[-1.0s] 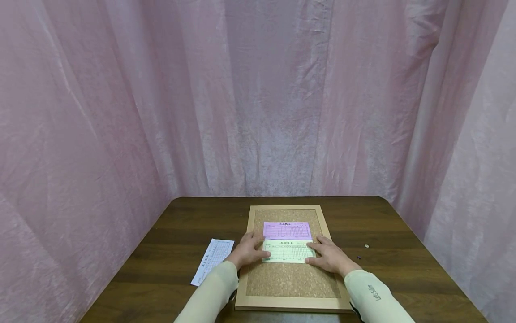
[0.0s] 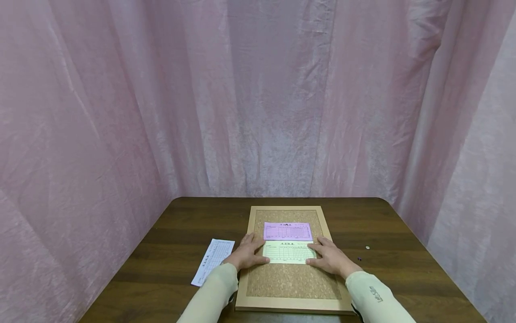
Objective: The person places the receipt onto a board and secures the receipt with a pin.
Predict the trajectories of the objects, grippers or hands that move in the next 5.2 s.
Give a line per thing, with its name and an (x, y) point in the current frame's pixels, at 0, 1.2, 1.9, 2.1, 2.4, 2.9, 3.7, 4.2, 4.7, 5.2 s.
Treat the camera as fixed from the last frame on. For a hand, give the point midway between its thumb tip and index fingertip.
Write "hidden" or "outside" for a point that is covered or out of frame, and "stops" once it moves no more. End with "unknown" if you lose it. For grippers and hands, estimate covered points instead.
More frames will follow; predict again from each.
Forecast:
right hand: (305, 252) (307, 252) (311, 255) (313, 254) (320, 247) (335, 233) (367, 226) (372, 234) (367, 241) (365, 245)

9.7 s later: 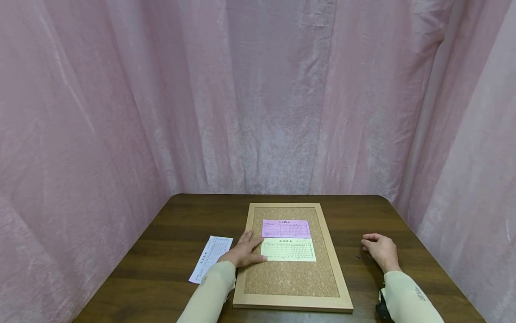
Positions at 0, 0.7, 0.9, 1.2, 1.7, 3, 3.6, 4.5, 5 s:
light green push pin: (363, 237) (362, 237) (362, 237) (364, 236) (363, 235) (343, 229) (331, 226) (313, 226) (302, 228)
right hand: (360, 239) (359, 240) (359, 239) (361, 237) (360, 236) (338, 228) (327, 227) (309, 226) (299, 229)

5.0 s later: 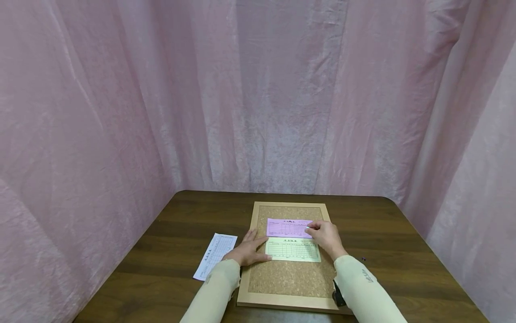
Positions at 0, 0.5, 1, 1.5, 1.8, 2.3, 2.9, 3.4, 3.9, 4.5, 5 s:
light green push pin: (307, 228) (302, 228) (295, 231) (291, 234) stops
right hand: (304, 229) (299, 230) (292, 232) (288, 236) stops

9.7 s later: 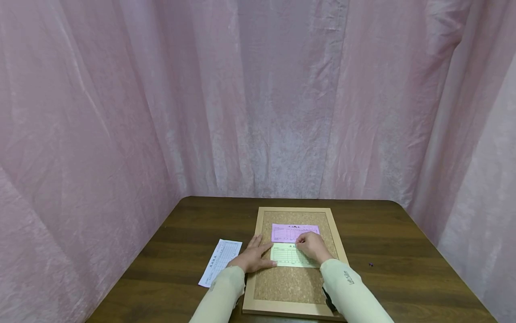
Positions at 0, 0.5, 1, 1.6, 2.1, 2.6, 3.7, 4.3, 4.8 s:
right hand: (294, 245) (295, 245) (295, 245) (294, 245) (295, 246) (297, 247) (308, 260) (324, 247) (328, 248)

